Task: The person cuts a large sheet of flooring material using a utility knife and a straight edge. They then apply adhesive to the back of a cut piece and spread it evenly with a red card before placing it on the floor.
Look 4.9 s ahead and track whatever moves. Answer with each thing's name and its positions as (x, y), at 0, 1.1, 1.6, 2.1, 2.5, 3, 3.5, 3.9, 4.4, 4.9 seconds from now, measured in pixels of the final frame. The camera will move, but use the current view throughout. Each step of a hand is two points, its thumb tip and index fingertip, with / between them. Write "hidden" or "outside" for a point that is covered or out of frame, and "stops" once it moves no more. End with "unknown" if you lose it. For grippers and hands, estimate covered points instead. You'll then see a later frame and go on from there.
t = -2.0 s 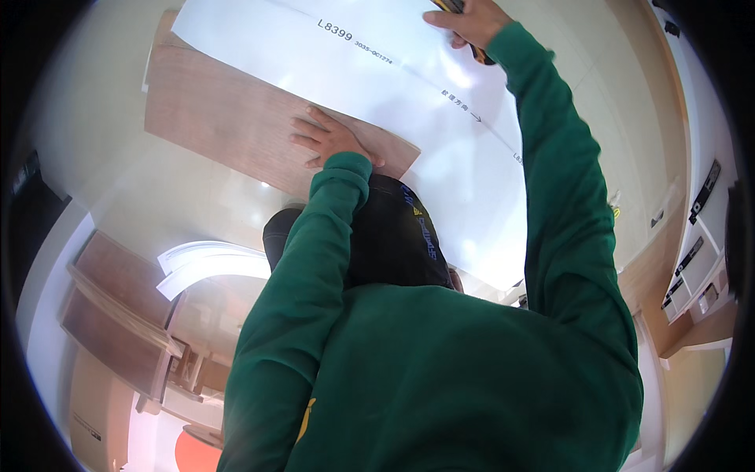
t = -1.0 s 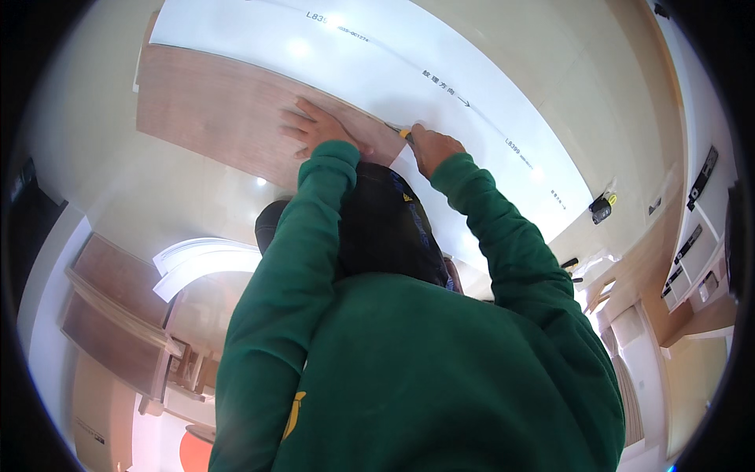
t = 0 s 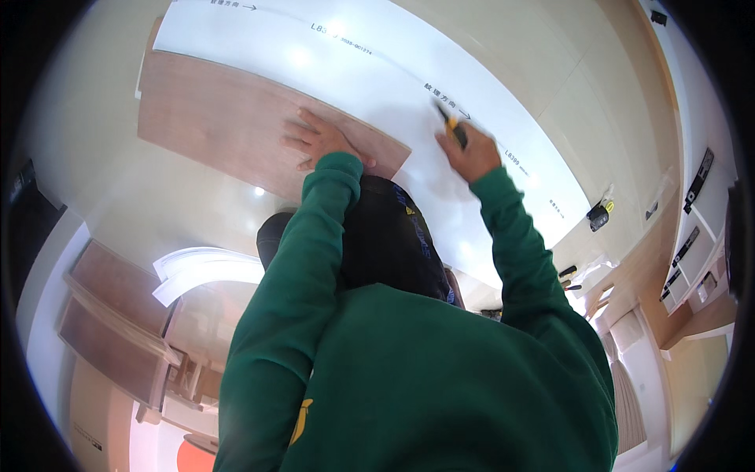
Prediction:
yellow and black utility knife: (455, 126) (471, 30) (458, 103) (432, 164) (434, 168) (452, 147) (327, 112) (331, 112) (324, 112) (333, 108)
large white laminate sheet: (415, 92) (405, 85) (274, 34) stops
bunch of white laminate offcut strips: (209, 267) (209, 267) (209, 267) (209, 267) (209, 267) (209, 267) (209, 267) (209, 267) (209, 267) (215, 281)
right hand: (440, 137)/(452, 136) (443, 28)/(450, 26) (451, 112)/(456, 107) (431, 169)/(437, 162) (436, 172)/(443, 169) (435, 152)/(444, 157) (330, 134)/(356, 104) (339, 135)/(359, 111) (332, 133)/(354, 119) (341, 132)/(358, 119)

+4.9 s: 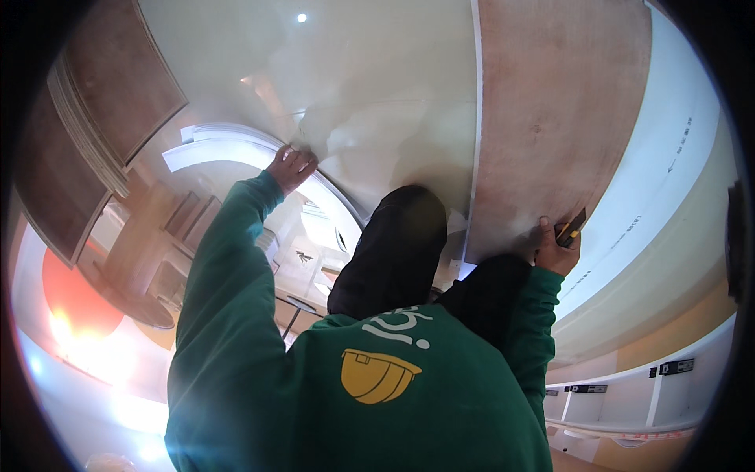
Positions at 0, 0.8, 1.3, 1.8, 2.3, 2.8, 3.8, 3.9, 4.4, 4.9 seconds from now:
yellow and black utility knife: (572, 230) (567, 230) (553, 224) (556, 223) (559, 230) (474, 299) (415, 308) stops
large white laminate sheet: (649, 195) (649, 195) (649, 195) (649, 195) (649, 195) (649, 195) (649, 195) (546, 265) stops
short plywood board: (554, 124) (554, 124) (554, 124) (554, 124) (554, 124) (554, 124) (518, 143) (519, 144) stops
bunch of white laminate offcut strips: (265, 153) (241, 114) (277, 171) stops
left hand: (303, 170)/(313, 161) (223, 102)/(222, 78) outside outside outside outside (465, 99)/(454, 85) (467, 101)/(456, 86) (458, 101)/(449, 95) (465, 113)/(456, 101)
right hand: (543, 216)/(557, 227) (537, 220)/(554, 222) (523, 215)/(544, 214) (522, 207)/(540, 207) (528, 206)/(545, 203) (466, 272)/(476, 275) (451, 251)/(451, 229) (451, 252)/(451, 231) (457, 254)/(449, 234) (458, 248)/(454, 228)

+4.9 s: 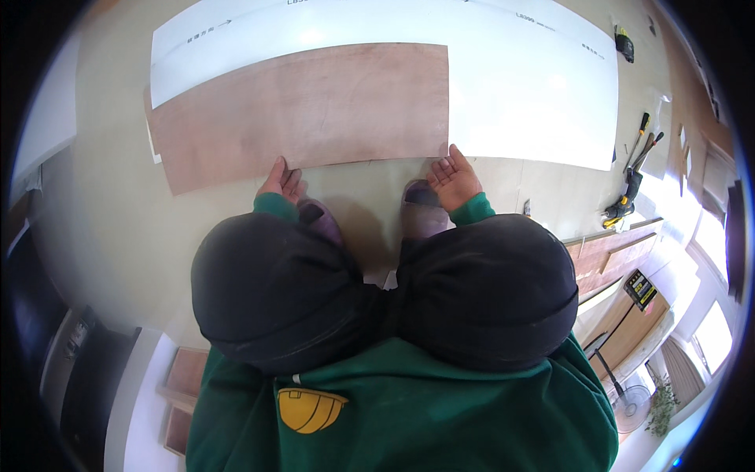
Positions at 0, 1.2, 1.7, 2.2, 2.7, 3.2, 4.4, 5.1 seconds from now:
large white laminate sheet: (436, 34) (453, 24) (461, 34) (434, 30) (439, 27) (449, 19) (437, 25) (461, 50)
short plywood board: (307, 110) (317, 106) (325, 111) (308, 109) (307, 106) (307, 102) (309, 108) (292, 88)
left hand: (278, 159)/(285, 162) (269, 163)/(275, 171) (203, 183)/(211, 180) (292, 165)/(315, 173) (326, 151)/(342, 153) (338, 143)/(346, 137) (240, 159)/(251, 146) (242, 127)/(243, 126)
right hand: (451, 148)/(444, 151) (527, 150)/(515, 156) (500, 153)/(488, 149) (442, 148)/(451, 147) (453, 147)/(456, 143) (462, 149)/(456, 145) (455, 149)/(458, 141) (452, 173)/(460, 149)

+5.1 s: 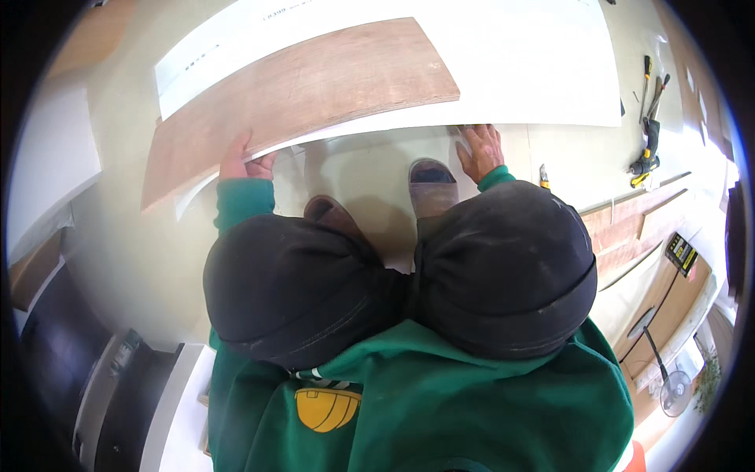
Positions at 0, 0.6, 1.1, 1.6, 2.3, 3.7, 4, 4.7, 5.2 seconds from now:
large white laminate sheet: (454, 29) (478, 17) outside outside outside outside outside outside outside
short plywood board: (295, 92) (267, 39) (267, 15) (279, 9) (278, 22) (300, 18) (312, 21) (301, 26) (295, 41)
long plywood board with white edge: hidden (325, 95) (395, 80) (499, 97) (484, 110) (474, 120) (473, 107) (472, 74) (466, 88)
left hand: (248, 131)/(250, 131) (219, 59)/(222, 60) (224, 39)/(221, 36) (193, 49)/(199, 46) (215, 57)/(214, 55) (270, 54)/(272, 54) (283, 56)/(282, 56) (307, 50)/(311, 50) (309, 71)/(313, 79)
right hand: (461, 144)/(463, 119) (432, 72)/(448, 47) (480, 70)/(513, 53) (574, 163)/(602, 174) (580, 179)/(597, 192) (503, 286)/(497, 287) (484, 219)/(476, 231) (500, 84)/(504, 83) (459, 30)/(472, 17)

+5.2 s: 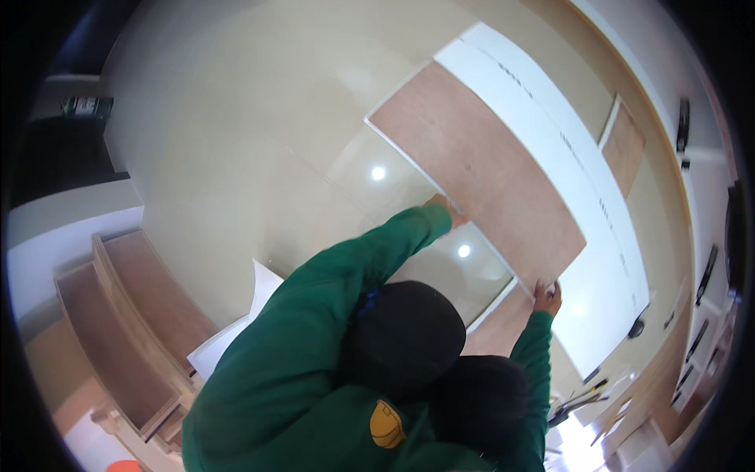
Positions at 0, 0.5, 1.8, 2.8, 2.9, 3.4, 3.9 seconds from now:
large white laminate sheet: (578, 195) (586, 231) stops
short plywood board: (478, 171) (486, 169) (517, 199) stops
left hand: (461, 204)/(453, 207) (393, 126)/(384, 106) (555, 243)/(567, 215) (546, 253)/(557, 222) (545, 253)/(556, 222) (548, 241)/(563, 219) (553, 238)/(566, 219)
right hand: (538, 280)/(551, 279) (542, 298)/(556, 295) (523, 278)/(535, 276) (517, 297)/(528, 287) (519, 296)/(529, 287) (492, 378)/(492, 374) (437, 405)/(446, 405)

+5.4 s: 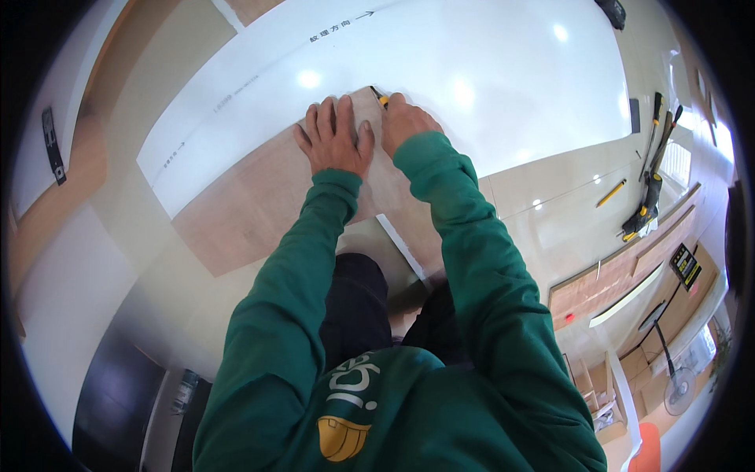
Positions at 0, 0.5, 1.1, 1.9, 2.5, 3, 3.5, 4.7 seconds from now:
yellow and black utility knife: (383, 100) (403, 153) (441, 204) (386, 105) (382, 100) (406, 158) (447, 199) (382, 105)
right hand: (386, 116)/(398, 116) (406, 165)/(416, 167) (430, 209)/(440, 210) (385, 117)/(398, 120) (379, 122)/(396, 116) (407, 173)/(416, 174) (432, 206)/(442, 208) (386, 125)/(396, 123)

